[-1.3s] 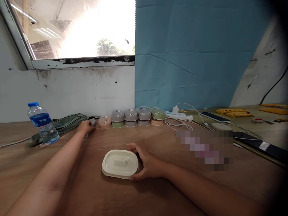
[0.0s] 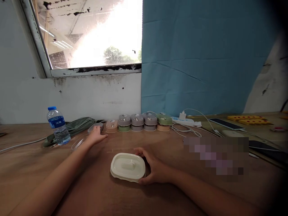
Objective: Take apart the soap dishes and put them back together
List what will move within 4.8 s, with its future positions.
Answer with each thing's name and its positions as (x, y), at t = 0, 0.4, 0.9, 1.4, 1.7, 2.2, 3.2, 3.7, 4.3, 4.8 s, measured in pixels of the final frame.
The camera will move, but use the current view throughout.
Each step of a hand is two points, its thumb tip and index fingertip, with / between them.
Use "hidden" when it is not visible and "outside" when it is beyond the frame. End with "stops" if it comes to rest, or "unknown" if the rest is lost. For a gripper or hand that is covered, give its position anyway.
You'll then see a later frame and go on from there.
cream soap dish base: (128, 167) (127, 167) (130, 163) (141, 139) (143, 140) (139, 140) (109, 129) stops
pink slotted soap dish shell: (112, 125) (113, 125) (108, 129) (133, 154) (144, 164) (149, 165) (145, 160) (146, 160) (146, 161) (143, 163)
clear soap dish lid: (112, 122) (113, 122) (108, 125) (133, 150) (145, 159) (145, 157) (145, 154) (146, 154) (146, 154) (142, 155)
left hand: (107, 135)/(101, 127) (117, 129)/(112, 122) (111, 133)/(104, 126) (135, 164)/(132, 143) (151, 177)/(143, 147) (152, 159)/(152, 153) (112, 131)/(111, 129) (111, 132)/(110, 130) (137, 168)/(136, 150) (138, 168)/(138, 153)
right hand: (142, 186)/(136, 151) (142, 186)/(135, 151) (142, 180)/(140, 160) (149, 147)/(153, 145) (145, 150)/(152, 145) (144, 163)/(148, 156) (144, 162)/(141, 154) (144, 162)/(141, 154) (150, 145)/(147, 143) (148, 148)/(146, 143)

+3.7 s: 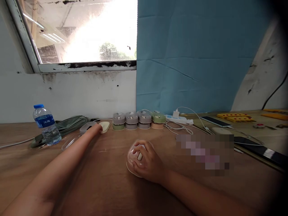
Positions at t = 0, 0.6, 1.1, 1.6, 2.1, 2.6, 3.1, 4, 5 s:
pink slotted soap dish shell: (138, 159) (139, 160) (136, 162) (132, 164) (129, 172) stops
clear soap dish lid: (139, 152) (139, 153) (135, 155) (130, 151) (120, 143) (117, 146) (117, 146) (76, 139) (74, 141)
cream soap dish base: hidden (139, 170) (136, 172) (132, 172) (130, 177) stops
left hand: (104, 131)/(104, 128) (130, 167)/(129, 149) (130, 167)/(130, 152) (121, 154)/(122, 148) (109, 142)/(110, 136) (106, 144)/(108, 146) (115, 156)/(118, 157) (80, 140)/(80, 141) (80, 145)/(78, 147)
right hand: (136, 161)/(133, 153) (143, 143)/(140, 142) (141, 146)/(139, 141) (137, 152)/(136, 136) (136, 161)/(131, 139) (136, 162)/(130, 151) stops

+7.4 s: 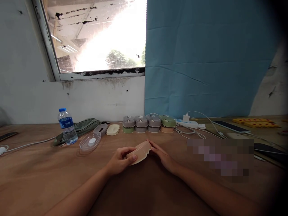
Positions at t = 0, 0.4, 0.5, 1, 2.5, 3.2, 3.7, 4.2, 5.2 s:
pink slotted soap dish shell: (139, 152) (137, 148) (137, 148) (125, 135) (101, 126) stops
cream soap dish base: (140, 159) (143, 161) (143, 161) (144, 159) (144, 159) (144, 157) (116, 128) stops
left hand: (137, 157)/(139, 152) (137, 154)/(139, 148) (137, 153)/(139, 148) (122, 139)/(124, 133) (103, 130)/(104, 127) (148, 176)/(151, 172) (115, 136)/(115, 137) (118, 129)/(118, 127) (115, 134)/(116, 131)
right hand: (151, 146)/(146, 139) (152, 151)/(147, 139) (152, 151)/(147, 140) (150, 153)/(146, 142) (150, 156)/(146, 143) (151, 154)/(146, 143) (150, 153)/(146, 147) (150, 154)/(147, 149) (150, 154)/(147, 150)

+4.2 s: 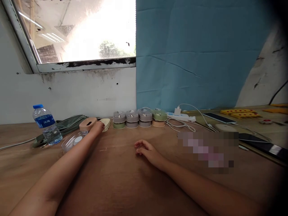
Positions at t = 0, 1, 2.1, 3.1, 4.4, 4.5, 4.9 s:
grey slotted soap dish shell: (119, 117) (119, 117) (119, 117) (121, 147) (126, 159) stops
clear soap dish lid: (119, 114) (119, 114) (119, 114) (120, 141) (112, 142) (111, 144) (111, 144)
cream soap dish base: hidden hidden hidden (122, 158) (126, 165) stops
left hand: (108, 126)/(107, 123) (104, 130)/(106, 127) (119, 120)/(115, 112) (113, 157)/(113, 141) (109, 147)/(109, 146) (106, 143)/(104, 139) (109, 157)/(111, 152)
right hand: (138, 150)/(136, 145) (138, 150)/(136, 146) (138, 151)/(136, 146) (138, 150)/(136, 140) (134, 156)/(134, 139) stops

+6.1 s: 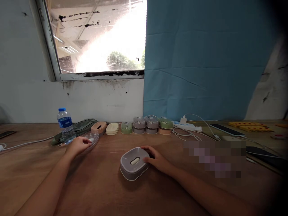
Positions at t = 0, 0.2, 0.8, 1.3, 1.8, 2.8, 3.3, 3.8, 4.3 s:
grey slotted soap dish shell: (135, 163) (135, 162) (135, 162) (132, 154) (117, 132) (99, 123) stops
cream soap dish base: (135, 168) (135, 168) (137, 168) (133, 161) (131, 163) (132, 162) stops
left hand: (91, 144)/(91, 144) (92, 144)/(90, 144) (132, 183)/(136, 161) (128, 159)/(132, 156) (113, 136)/(115, 136) (104, 126)/(101, 123) (104, 127)/(101, 124) (104, 125)/(101, 122) (123, 176)/(130, 173)

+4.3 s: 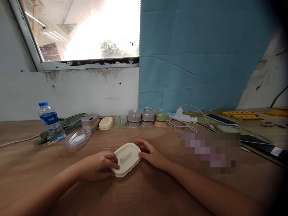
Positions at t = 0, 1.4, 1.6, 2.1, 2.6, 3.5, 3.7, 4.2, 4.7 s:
cream soap dish base: (126, 159) (107, 120) (107, 120) (109, 120) (105, 120) stops
green soap dish with clear lid: (122, 121) (122, 121) (122, 121) (122, 121) (122, 121) (122, 122) (121, 127) (119, 141) (119, 141)
left hand: (115, 176)/(123, 171) (106, 124)/(106, 124) (104, 124)/(107, 124) (107, 125)/(110, 122) (113, 129)/(115, 128) (122, 129)/(122, 120) (121, 135)/(123, 126) (124, 151)/(114, 133) (121, 153)/(114, 136)

